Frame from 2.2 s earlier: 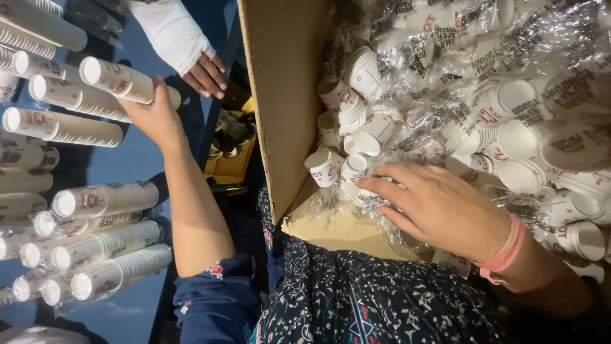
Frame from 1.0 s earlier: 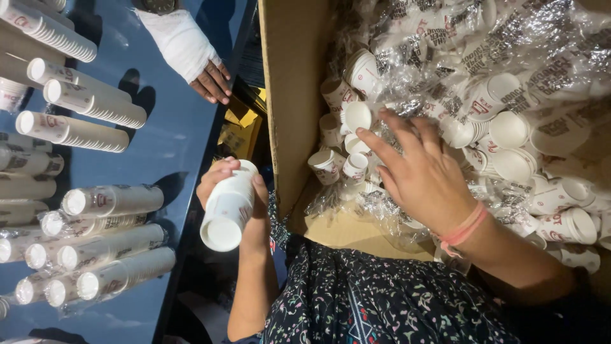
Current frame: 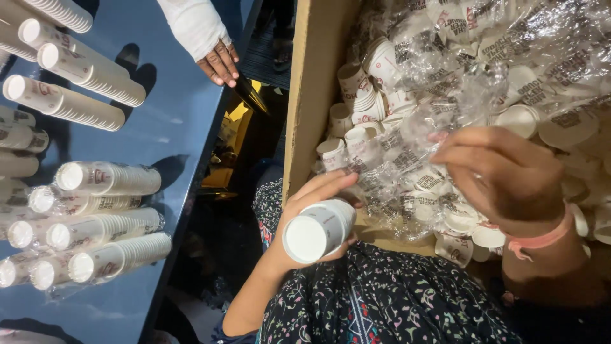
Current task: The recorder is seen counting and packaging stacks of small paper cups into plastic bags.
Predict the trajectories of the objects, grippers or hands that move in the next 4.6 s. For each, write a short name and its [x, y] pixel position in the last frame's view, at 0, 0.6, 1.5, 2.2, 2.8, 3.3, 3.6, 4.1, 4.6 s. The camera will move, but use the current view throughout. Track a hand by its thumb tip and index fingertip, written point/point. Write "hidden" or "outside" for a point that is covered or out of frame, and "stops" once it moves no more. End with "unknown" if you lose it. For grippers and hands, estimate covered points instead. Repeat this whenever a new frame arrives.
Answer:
stack of white paper cups: [320, 229] [397, 224] [365, 231] [378, 208] [459, 185] [462, 201] [507, 168] [463, 172] [378, 254]
clear plastic sleeve bag: [420, 139] [424, 124] [381, 104] [438, 143] [388, 127] [410, 144] [428, 158] [400, 134] [388, 110]
left hand: [353, 242]/[351, 181] [397, 214]/[386, 148] [356, 157]/[329, 124] [352, 158]/[366, 140] [385, 191]/[366, 181] [384, 198]/[370, 187] [376, 192]/[378, 182] [355, 167]/[363, 152] [363, 134]/[369, 114]
right hand: [442, 162]/[439, 161] [363, 226]/[390, 182] [377, 267]/[339, 223] [371, 217]/[359, 182] [476, 217]/[418, 162] [465, 244]/[431, 166] [511, 213]/[457, 175] [449, 230]/[426, 158] [381, 277]/[365, 217]

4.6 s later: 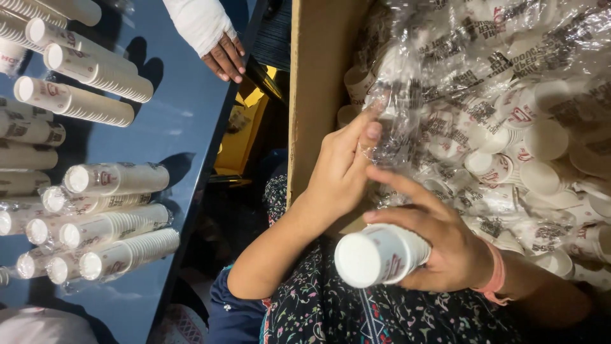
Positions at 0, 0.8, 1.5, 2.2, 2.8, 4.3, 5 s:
stack of white paper cups: [382, 254] [426, 262] [442, 244] [373, 214] [368, 217] [360, 172] [385, 176]
clear plastic sleeve bag: [401, 100] [398, 94] [323, 135] [247, 144] [263, 153] [314, 127] [359, 145]
left hand: [371, 128]/[379, 105] [392, 155]/[393, 123] [307, 207]/[297, 65] [241, 168]/[244, 91] [227, 148]/[241, 99] [351, 154]/[352, 112] [443, 244]/[435, 194]
right hand: [384, 277]/[370, 216] [420, 295]/[398, 219] [452, 292]/[391, 212] [374, 249]/[369, 185] [370, 239]/[366, 181] [396, 248]/[383, 182] [406, 192]/[442, 183]

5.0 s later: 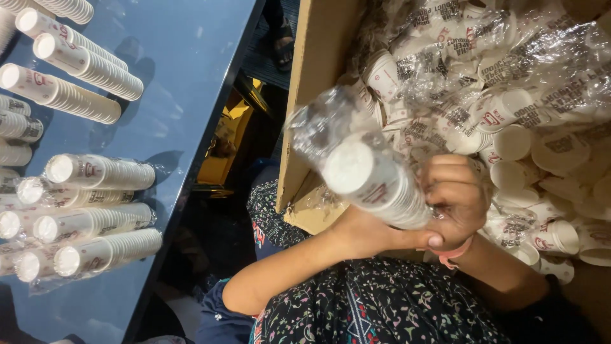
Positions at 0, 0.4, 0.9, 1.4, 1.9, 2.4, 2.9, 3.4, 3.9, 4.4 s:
stack of white paper cups: [377, 183] [384, 160] [393, 153] [416, 128] [357, 143] [367, 152] [388, 157] [403, 214] [256, 252] [153, 157]
clear plastic sleeve bag: [353, 153] [381, 133] [393, 153] [420, 132] [361, 155] [370, 160] [390, 160] [407, 217] [257, 254] [153, 157]
left hand: [431, 248]/[423, 201] [419, 199]/[401, 158] [412, 221]/[394, 152] [421, 223]/[407, 173] [358, 195]/[359, 148] [361, 204]/[369, 160] [387, 226]/[390, 182] [404, 270]/[412, 207] [300, 238]/[246, 196] [184, 178]/[140, 177]
right hand: [398, 197]/[431, 189] [385, 205]/[428, 201] [392, 207]/[425, 196] [418, 177]/[443, 186] [395, 233]/[395, 208] [392, 231]/[396, 209] [398, 198]/[424, 212] [418, 234]/[429, 226] [380, 206]/[375, 198] [368, 234]/[355, 215]

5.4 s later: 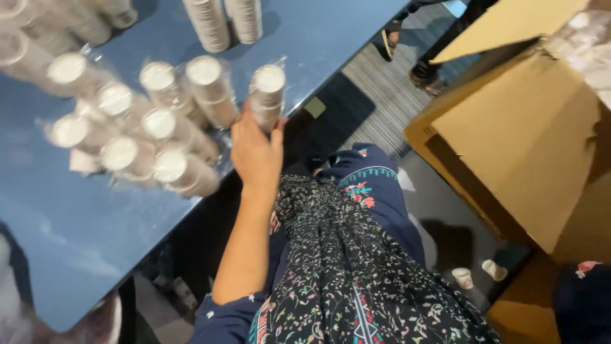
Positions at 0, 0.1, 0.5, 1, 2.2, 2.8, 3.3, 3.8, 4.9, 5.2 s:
stack of white paper cups: [266, 97] [266, 100] [277, 100] [279, 103] [272, 98] [261, 104] [273, 82] [245, 115] [215, 140] [219, 133]
clear plastic sleeve bag: [266, 97] [266, 100] [277, 100] [279, 103] [272, 98] [261, 104] [273, 82] [245, 115] [215, 140] [219, 133]
large cardboard box of cups: [549, 134] [552, 130] [568, 166] [545, 166] hidden [575, 197] [473, 159] stops
cluster of bagged cup stacks: [153, 124] [153, 124] [153, 124] [153, 124] [153, 124] [153, 124] [153, 124] [153, 124] [151, 156] [148, 153]
left hand: [283, 121]/[246, 101] [284, 123]/[248, 108] [290, 124]/[262, 121] [292, 126]/[263, 123] [289, 120]/[238, 99] [280, 131]/[228, 110] [285, 179]/[248, 163] [202, 216]/[92, 266] [214, 209]/[106, 188] [106, 208]/[56, 196]

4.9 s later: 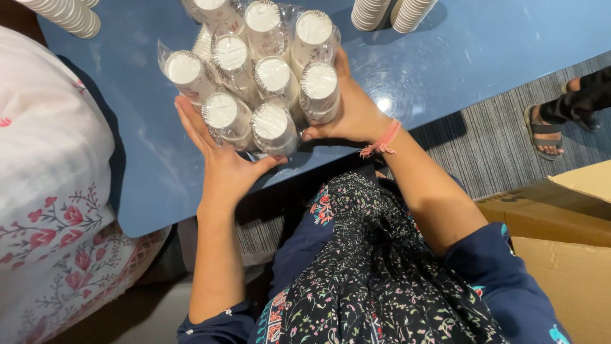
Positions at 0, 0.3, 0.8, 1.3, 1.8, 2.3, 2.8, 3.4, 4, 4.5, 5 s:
stack of white paper cups: [320, 94] [331, 88] [327, 85] [323, 75] [304, 67] [305, 58] stops
clear plastic sleeve bag: [320, 94] [331, 88] [327, 85] [323, 75] [304, 67] [305, 58] stops
cluster of bagged cup stacks: [253, 81] [254, 78] [255, 76] [251, 62] [236, 55] [228, 31] stops
bagged stack of paper cups: [203, 46] [203, 46] [170, 70] [145, 80] [151, 76] [143, 65] [144, 67] [172, 118] [172, 118] [172, 118] hidden
stack of white paper cups: [412, 14] [412, 14] [412, 14] [412, 14] [412, 14] [412, 14] outside [461, 61] [508, 119] [593, 213] [584, 262]
left hand: [287, 163]/[204, 96] [193, 115]/[155, 82] [160, 99]/[136, 82] [133, 73]/[73, 50] [198, 121]/[126, 86] [166, 93]/[115, 67] [146, 111]/[81, 85] [266, 181]/[199, 193] [319, 181]/[283, 173] [470, 187]/[448, 132] [484, 223]/[480, 180]
right hand: [306, 143]/[323, 38] [312, 142]/[344, 27] [305, 133]/[338, 26] [302, 122]/[337, 21] [293, 114]/[322, 10] [305, 102]/[338, 7] outside [402, 77]/[437, 41] [424, 116]/[459, 79] [483, 184]/[524, 158] outside

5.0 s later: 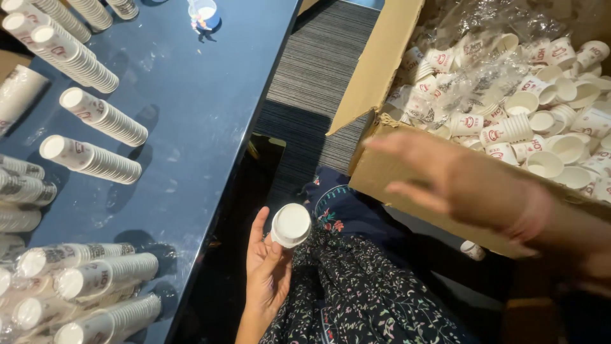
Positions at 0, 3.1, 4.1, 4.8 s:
stack of white paper cups: [290, 226] [485, 57] [502, 54] [509, 53]
clear plastic sleeve bag: hidden [581, 33] [551, 39] [555, 42]
left hand: [278, 239]/[267, 207] [436, 53]/[448, 45] [452, 41]/[460, 49] [487, 60]/[459, 52]
right hand: [394, 188]/[377, 137] [547, 54]/[559, 17] [551, 58]/[528, 50] [537, 62]/[539, 82]

